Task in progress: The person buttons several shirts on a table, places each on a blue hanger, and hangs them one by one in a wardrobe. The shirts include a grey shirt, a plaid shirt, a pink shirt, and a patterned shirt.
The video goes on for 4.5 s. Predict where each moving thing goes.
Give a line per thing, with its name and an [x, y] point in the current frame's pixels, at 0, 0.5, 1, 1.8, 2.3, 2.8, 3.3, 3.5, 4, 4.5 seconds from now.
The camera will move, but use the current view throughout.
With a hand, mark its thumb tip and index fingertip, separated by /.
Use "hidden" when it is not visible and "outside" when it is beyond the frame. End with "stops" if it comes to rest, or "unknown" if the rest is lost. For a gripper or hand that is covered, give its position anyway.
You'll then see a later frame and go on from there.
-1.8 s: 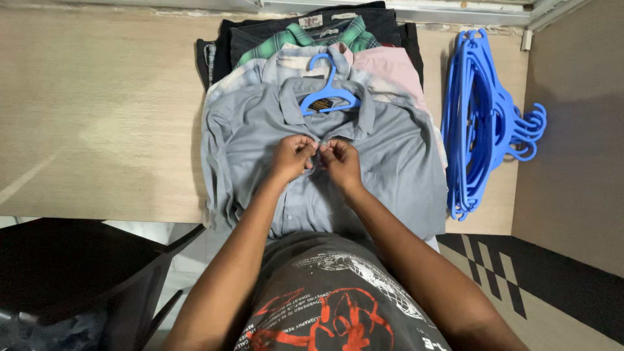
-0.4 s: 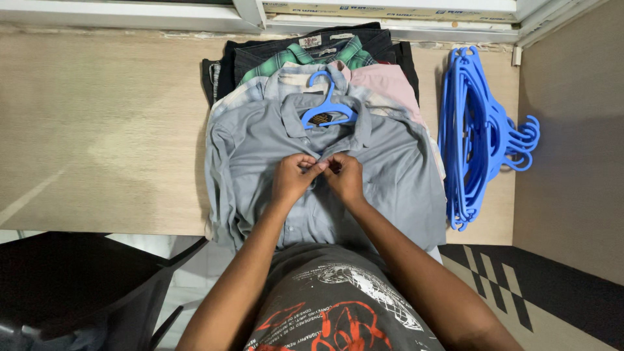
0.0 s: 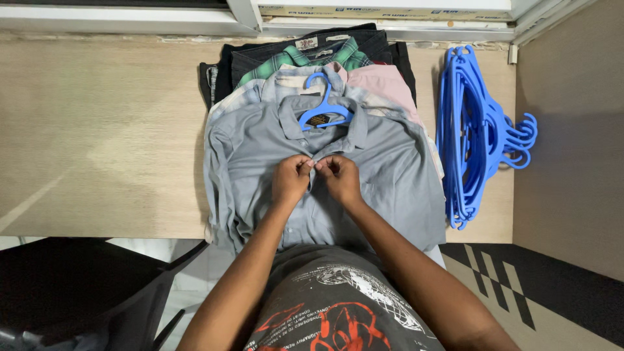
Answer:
left hand: [313, 162]/[311, 165] [314, 164]/[312, 165] [306, 143]/[301, 145] [311, 135]/[309, 139] [321, 140]/[323, 142] [320, 142]/[323, 144] [321, 142]/[319, 143] [329, 144]/[319, 144] [318, 140]/[317, 145] [313, 130]/[308, 132]
right hand: [319, 165]/[319, 167] [323, 166]/[323, 168] [335, 147]/[341, 157] [335, 149]/[336, 148] [325, 147]/[322, 143] [330, 151]/[324, 143] [328, 149]/[326, 145] [326, 148]/[328, 144] [326, 146]/[324, 149] [337, 163]/[336, 164]

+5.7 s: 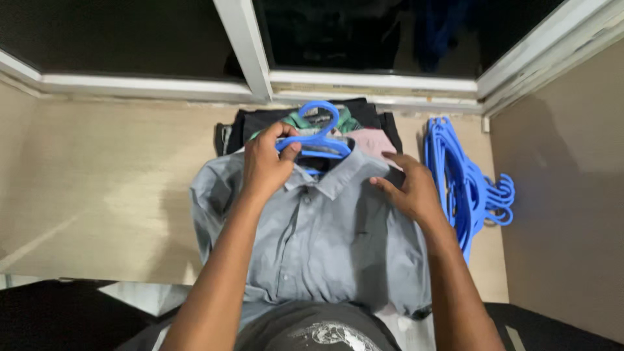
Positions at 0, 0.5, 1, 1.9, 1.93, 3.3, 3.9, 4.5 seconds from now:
grey shirt: [314, 236] [322, 226] [433, 318] hidden hidden hidden hidden hidden
blue plastic hanger: [317, 141] [323, 76] hidden hidden hidden hidden hidden hidden
left hand: [298, 143]/[292, 134] [225, 101]/[219, 91] unknown
right hand: [375, 185]/[388, 161] [442, 159]/[441, 144] unknown

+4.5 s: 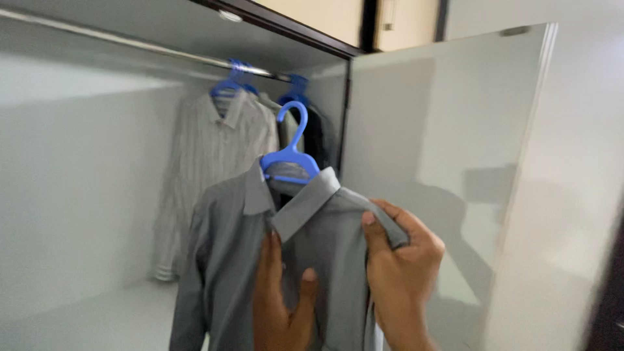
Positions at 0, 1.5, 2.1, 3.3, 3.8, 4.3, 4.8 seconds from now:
grey shirt: [288, 273] [225, 174] [209, 182] [224, 203] stops
blue plastic hanger: [291, 154] [216, 77] [198, 85] [211, 88] [211, 88] hidden hidden
pale green checked shirt: [289, 132] [289, 132] [273, 167] [288, 201] stops
left hand: [311, 263]/[273, 228] [239, 107]/[235, 98] [236, 109]/[222, 100] [211, 117]/[209, 110] [211, 188]/[202, 181] [225, 300]/[220, 292] outside
right hand: [367, 215]/[373, 208] [230, 86]/[235, 94] [254, 109]/[254, 108] [234, 115]/[232, 107] [229, 186]/[225, 180] [244, 300]/[238, 293] outside

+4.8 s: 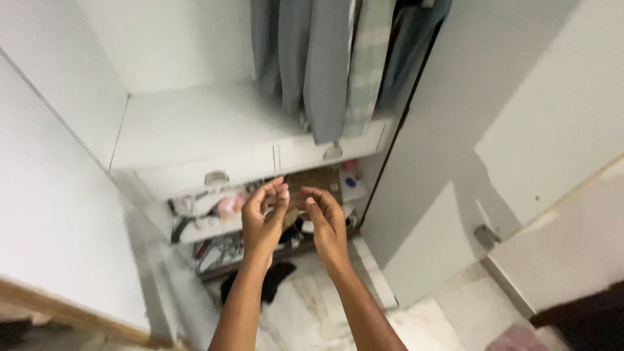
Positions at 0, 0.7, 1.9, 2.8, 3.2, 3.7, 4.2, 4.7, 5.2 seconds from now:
blue plastic hanger: hidden hidden hidden hidden hidden hidden [170, 148] [186, 153] [100, 126]
left hand: [287, 194]/[284, 181] [255, 318]/[263, 302] outside outside outside [30, 172]/[36, 172] [60, 168]/[64, 169] [65, 173]/[69, 172] [64, 167]/[70, 169]
right hand: [308, 200]/[301, 191] [288, 299]/[276, 315] outside outside outside [45, 178]/[45, 173] [162, 173]/[167, 166] [190, 181]/[194, 179] [126, 162]/[126, 159]

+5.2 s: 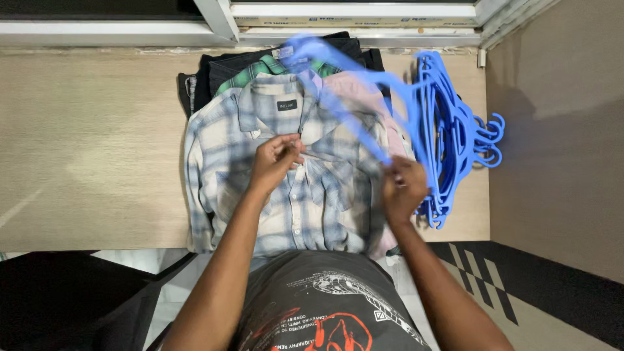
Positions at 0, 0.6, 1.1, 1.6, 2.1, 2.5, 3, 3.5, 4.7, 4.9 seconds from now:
blue and white plaid shirt: [291, 171] [298, 179] [298, 179] [301, 176] [312, 176] [314, 178] [311, 178] [304, 177] stops
blue plastic hanger: [375, 98] [237, 142] [201, 137] [266, 115] [319, 110] [328, 102] [313, 99] stops
left hand: [298, 146]/[297, 138] [218, 165]/[211, 160] [196, 166]/[187, 164] [253, 151]/[246, 148] [310, 149]/[307, 152] [302, 155]/[289, 154] [247, 154]/[245, 152] [223, 138]/[224, 136] [299, 171]/[295, 172] [303, 171]/[298, 172]
right hand: [387, 165]/[392, 163] [308, 151]/[303, 139] [304, 154]/[312, 146] [318, 149]/[327, 155] [344, 162]/[347, 145] [336, 164]/[330, 134] [347, 156]/[349, 141] [351, 144]/[347, 142] [314, 175]/[313, 177] [311, 173]/[308, 179]

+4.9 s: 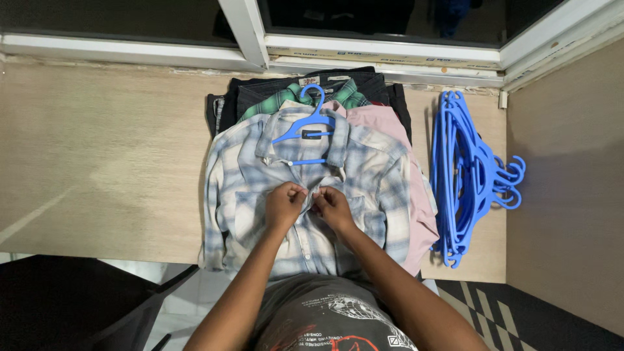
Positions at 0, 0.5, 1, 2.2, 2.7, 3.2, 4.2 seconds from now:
left hand: [306, 191]/[301, 192] [305, 192]/[305, 191] [306, 191]/[304, 194] [305, 183]/[297, 187] [305, 184]/[303, 184] [314, 185]/[312, 183] [309, 178]/[308, 179]
right hand: [314, 193]/[311, 199] [315, 195]/[308, 194] [310, 196]/[310, 195] [336, 190]/[340, 184] [328, 192]/[333, 187] [318, 186]/[320, 179] [314, 180]/[323, 170]

